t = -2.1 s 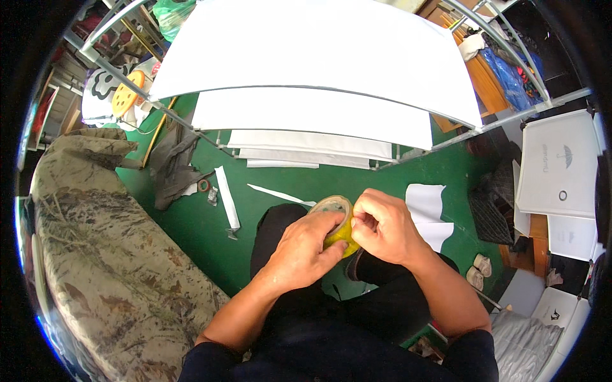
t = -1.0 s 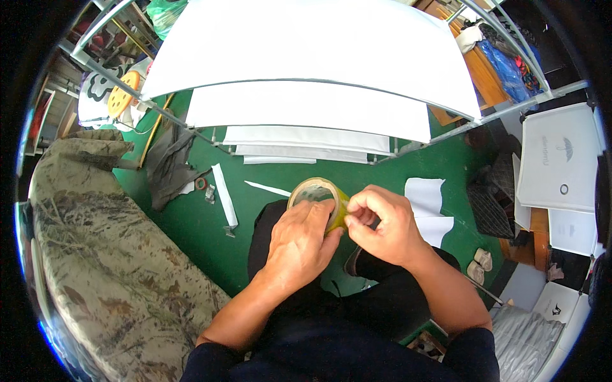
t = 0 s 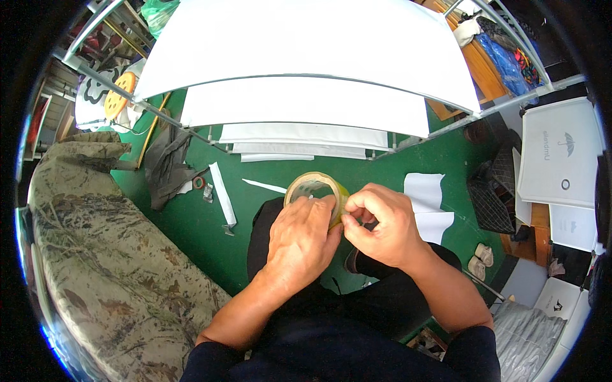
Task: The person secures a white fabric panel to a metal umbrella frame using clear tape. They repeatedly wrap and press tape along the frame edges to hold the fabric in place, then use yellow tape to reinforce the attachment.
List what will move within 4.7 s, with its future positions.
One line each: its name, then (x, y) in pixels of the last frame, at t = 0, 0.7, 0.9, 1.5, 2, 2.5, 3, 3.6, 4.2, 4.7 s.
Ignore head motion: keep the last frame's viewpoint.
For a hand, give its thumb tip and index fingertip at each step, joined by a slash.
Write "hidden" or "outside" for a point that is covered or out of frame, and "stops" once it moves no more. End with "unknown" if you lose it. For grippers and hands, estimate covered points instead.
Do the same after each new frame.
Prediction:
yellow roll of clear packing tape: (317, 199) (317, 201) (314, 199) (319, 199) (318, 199) (333, 209) (358, 187) (350, 203) (300, 192) (330, 202)
left hand: (337, 225)/(334, 201) (335, 228)/(331, 202) (335, 224)/(332, 199) (339, 227)/(338, 203) (337, 226)/(335, 201) (322, 229)/(328, 202) (330, 219)/(317, 175) (332, 196)/(330, 195) (222, 145)/(238, 156) (145, 136)/(159, 142)
right hand: (349, 217)/(358, 212) (354, 214)/(363, 209) (347, 217)/(355, 211) (353, 215)/(358, 212) (351, 215)/(359, 207) (368, 202)/(370, 206) (372, 199)/(366, 203) (354, 209)/(364, 191) (317, 239)/(324, 212) (347, 245)/(355, 201)

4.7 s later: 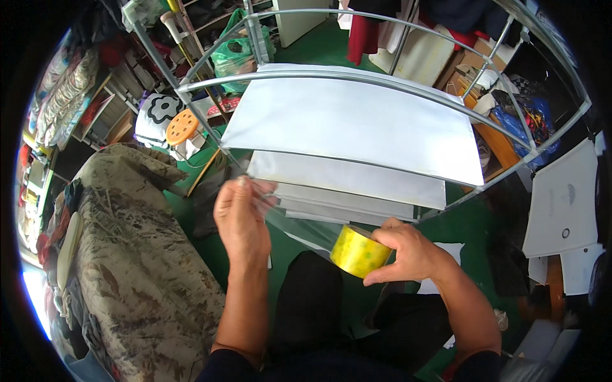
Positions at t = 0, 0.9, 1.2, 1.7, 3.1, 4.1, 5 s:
yellow roll of clear packing tape: (361, 252) (490, 214) (489, 214) (488, 210) (441, 264) (475, 328) (462, 338)
long strip of clear tape: (292, 225) (371, 188) (353, 180) (371, 182) (267, 245) hidden (100, 273)
left hand: (237, 178)/(248, 186) (220, 166)/(229, 161) (219, 158)/(227, 161) (222, 157)/(231, 154) (114, 191)/(117, 186) (81, 184)/(85, 187) (87, 152)/(90, 154)
right hand: (368, 285)/(379, 254) (484, 211)/(499, 214) (488, 205)/(497, 210) (486, 199)/(493, 202) (441, 291)/(450, 255) (475, 377)/(490, 371) outside

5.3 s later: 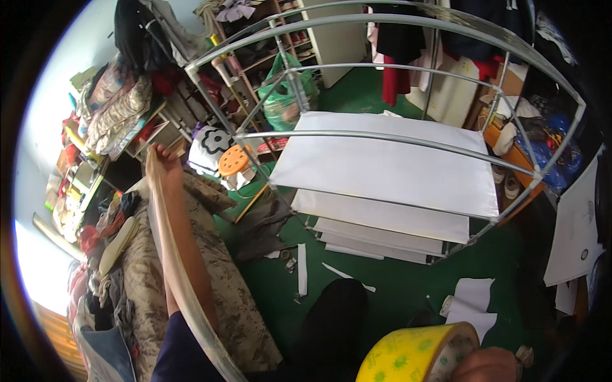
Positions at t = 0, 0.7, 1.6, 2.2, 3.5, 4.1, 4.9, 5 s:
yellow roll of clear packing tape: (419, 357) (488, 280) (450, 320) (442, 322) stops
long strip of clear tape: (182, 282) (295, 224) (177, 141) (233, 215) (372, 221) (383, 230) (385, 217) (383, 218)
left hand: (149, 147)/(153, 146) (144, 135)/(150, 134) (159, 156)/(168, 152) (104, 160)/(119, 143) (257, 196)/(267, 195) (260, 199)/(264, 193) (274, 198)/(274, 201) (271, 198)/(272, 202)
right hand: outside (472, 292)/(482, 266) (449, 316)/(454, 312) (372, 269)/(373, 236) (493, 236)/(496, 237) (493, 238)/(495, 231) (501, 230)/(500, 230) (503, 228)/(501, 229)

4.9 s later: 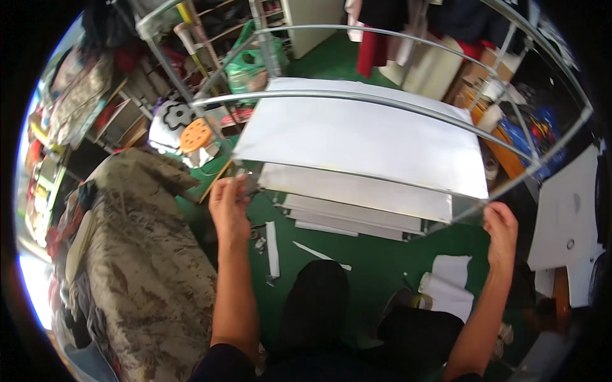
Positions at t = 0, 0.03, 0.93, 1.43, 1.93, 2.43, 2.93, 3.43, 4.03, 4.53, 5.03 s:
long strip of clear tape: (361, 196) (360, 196) (349, 187) (360, 189) (368, 188) (355, 181) (358, 184) (369, 184) (370, 184) (357, 182) (358, 185)
left hand: (231, 179)/(232, 183) (229, 180)/(230, 184) (217, 168)/(221, 175) (214, 168)/(216, 171) (216, 165)/(217, 171) (224, 163)/(225, 171) (220, 163)/(220, 177) (218, 161)/(217, 171) stops
right hand: (487, 208)/(485, 208) (488, 206)/(486, 207) (490, 193)/(490, 195) (483, 196)/(484, 196) (480, 193)/(488, 195) (485, 192)/(490, 191) (483, 190)/(489, 188) stops

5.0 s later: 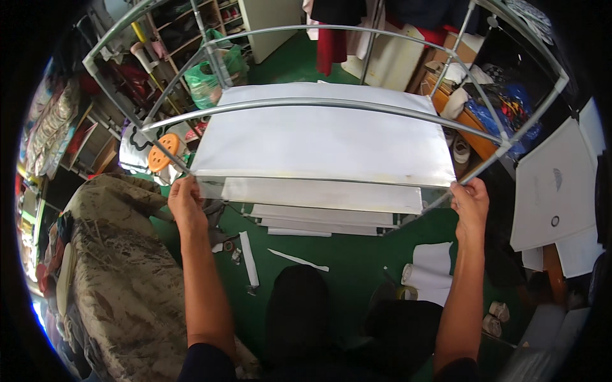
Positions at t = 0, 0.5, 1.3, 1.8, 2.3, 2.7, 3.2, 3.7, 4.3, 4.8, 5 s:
left hand: (189, 176)/(189, 184) (187, 174)/(187, 182) (190, 175)/(191, 185) (193, 175)/(193, 184) (193, 173)/(189, 183) (190, 179)/(185, 185) (206, 193)/(213, 175) (234, 193)/(240, 174) (339, 206)/(335, 176) (402, 218)/(394, 181) (420, 220)/(414, 183)

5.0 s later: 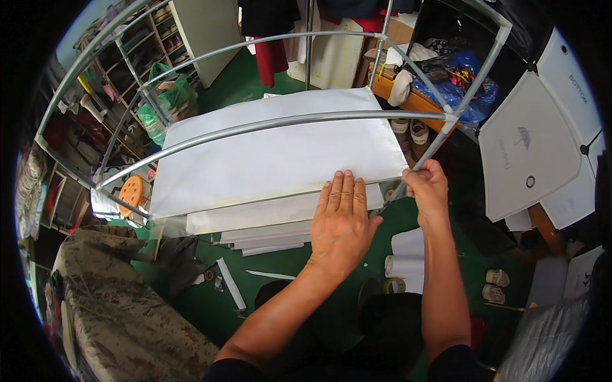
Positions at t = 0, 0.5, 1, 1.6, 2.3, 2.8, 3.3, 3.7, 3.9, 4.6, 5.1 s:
long strip of clear tape: (277, 202) (279, 204) (284, 203) (286, 200) (311, 192) (311, 192) (311, 192) (311, 197) (309, 199) (298, 196) (291, 204)
small dark cutter blade: hidden hidden hidden hidden hidden hidden hidden hidden hidden (480, 216) (468, 179)
left hand: (375, 217)/(359, 181) (347, 223)/(339, 187) (398, 203)/(400, 186) (379, 190)/(402, 174) (371, 240)/(367, 239) (328, 288)/(326, 286) (394, 232)/(392, 226) (407, 189)/(409, 193) (413, 188)/(414, 194) (416, 189)/(415, 195) (410, 192)/(409, 197)
right hand: (405, 171)/(413, 166) (403, 173)/(411, 166) (404, 172)/(412, 166) (412, 178)/(419, 171) (420, 207)/(419, 204) (371, 275)/(372, 274) (365, 275)/(366, 271) (369, 256)/(373, 255) (392, 249)/(395, 249) (458, 219)/(460, 208) (441, 205)/(444, 186)

